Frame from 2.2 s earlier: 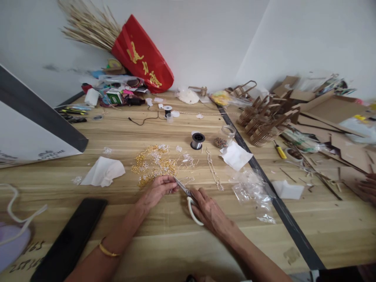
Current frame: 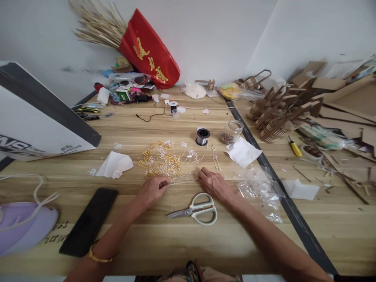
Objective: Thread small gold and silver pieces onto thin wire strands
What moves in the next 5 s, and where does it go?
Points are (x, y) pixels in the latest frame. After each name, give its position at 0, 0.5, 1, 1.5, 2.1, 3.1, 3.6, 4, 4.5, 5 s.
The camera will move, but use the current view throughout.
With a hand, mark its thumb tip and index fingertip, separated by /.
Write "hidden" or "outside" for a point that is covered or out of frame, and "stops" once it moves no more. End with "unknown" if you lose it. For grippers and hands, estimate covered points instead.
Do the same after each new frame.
thin beaded wire strand: (182, 181) (181, 183) (181, 182) (180, 182) (176, 186) (166, 189) (166, 189) (167, 191) (162, 189) (162, 190)
left hand: (167, 186)/(170, 188) (164, 191)/(165, 193) (163, 190)/(165, 190) (163, 189)/(164, 194) (159, 192)/(161, 194) (160, 194)/(162, 198) (160, 195)/(162, 199) (150, 191)/(152, 194) (146, 190)/(148, 194) (152, 188)/(153, 191)
right hand: (200, 179)/(200, 180) (200, 178)/(200, 180) (201, 174)/(202, 175) (200, 174)/(202, 174) (198, 173)/(199, 171) (174, 193)/(173, 194) (176, 191)/(173, 192) (179, 173)/(173, 172) (168, 195)/(167, 196) (171, 200)/(168, 201)

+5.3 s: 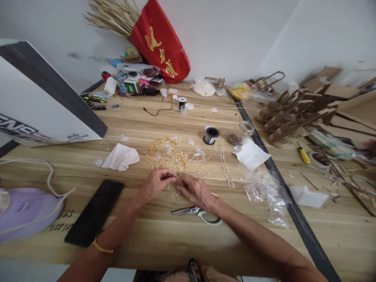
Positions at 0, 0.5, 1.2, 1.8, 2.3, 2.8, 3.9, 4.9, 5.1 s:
thin beaded wire strand: (176, 186) (179, 184) (179, 186) (179, 187) (179, 188) (177, 187) (188, 182) (186, 184) (186, 184)
left hand: (177, 179)/(177, 180) (182, 181)/(179, 179) (179, 183)/(179, 182) (179, 183)/(179, 185) (179, 183)/(178, 186) (177, 182)/(176, 187) (171, 187)/(170, 191) stops
right hand: (179, 188)/(178, 186) (183, 183)/(179, 182) (182, 183)/(180, 183) (182, 184)/(180, 184) (181, 185)/(179, 184) (180, 184)/(179, 185) (213, 161)/(213, 163) (194, 159)/(193, 160) (195, 159)/(194, 160)

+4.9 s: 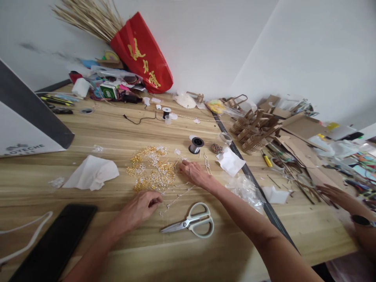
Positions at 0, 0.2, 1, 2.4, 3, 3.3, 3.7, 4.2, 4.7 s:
thin beaded wire strand: (176, 197) (176, 198) (175, 201) (171, 208) (176, 208) (175, 208) (176, 203) (182, 201) (180, 199)
left hand: (157, 203)/(161, 206) (157, 203)/(161, 207) (155, 206)/(159, 209) (162, 206)/(164, 210) (171, 207)/(171, 212) (170, 207)/(169, 213) (178, 205)/(183, 198) (180, 205)/(181, 211) (184, 223)/(181, 231)
right hand: (182, 170)/(181, 170) (183, 170)/(182, 170) (190, 191)/(188, 193) (178, 207)/(176, 209) (176, 211)/(175, 211) (176, 211)/(173, 211) (177, 212)/(172, 211) (181, 203)/(179, 203) (197, 160)/(191, 152)

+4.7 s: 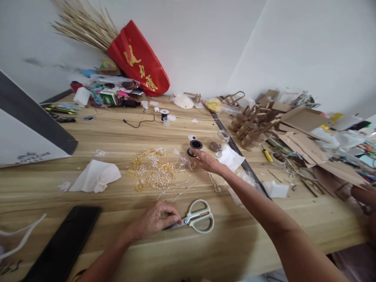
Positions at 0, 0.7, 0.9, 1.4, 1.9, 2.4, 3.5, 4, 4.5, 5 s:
thin beaded wire strand: (178, 193) (178, 193) (178, 193) (178, 193) (174, 201) (173, 200) (171, 200) (168, 203) (166, 206) (168, 206)
left hand: (182, 219)/(181, 227) (180, 243)/(180, 254) (178, 250)/(177, 262) (174, 256)/(175, 269) (173, 205)/(177, 210) (170, 195)/(171, 197) (172, 197)/(172, 201) (165, 197)/(164, 202) (161, 207)/(162, 211) (165, 207)/(164, 214)
right hand: (195, 158)/(189, 152) (193, 149)/(193, 140) (193, 148)/(194, 137) (194, 146)/(193, 137) (177, 201)/(166, 200) (182, 198)/(178, 202) (176, 200)/(174, 199) (172, 203)/(170, 205) stops

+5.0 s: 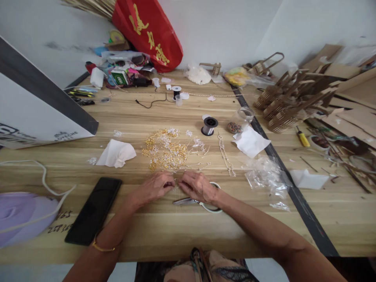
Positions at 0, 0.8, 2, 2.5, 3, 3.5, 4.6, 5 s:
left hand: (175, 186)/(174, 191) (175, 181)/(175, 184) (178, 179)/(177, 178) stops

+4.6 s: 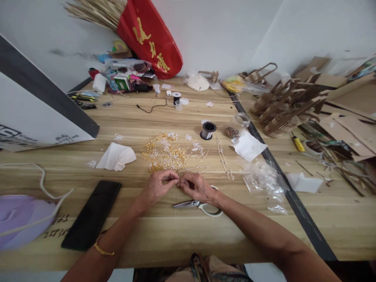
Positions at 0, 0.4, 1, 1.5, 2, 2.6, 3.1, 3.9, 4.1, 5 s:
left hand: (178, 180)/(179, 181) (178, 181)/(178, 181) (178, 181)/(178, 182) (176, 180)/(175, 179) (174, 181)/(174, 181) (173, 182)/(174, 186) (173, 183)/(173, 187) (174, 180)/(174, 181) stops

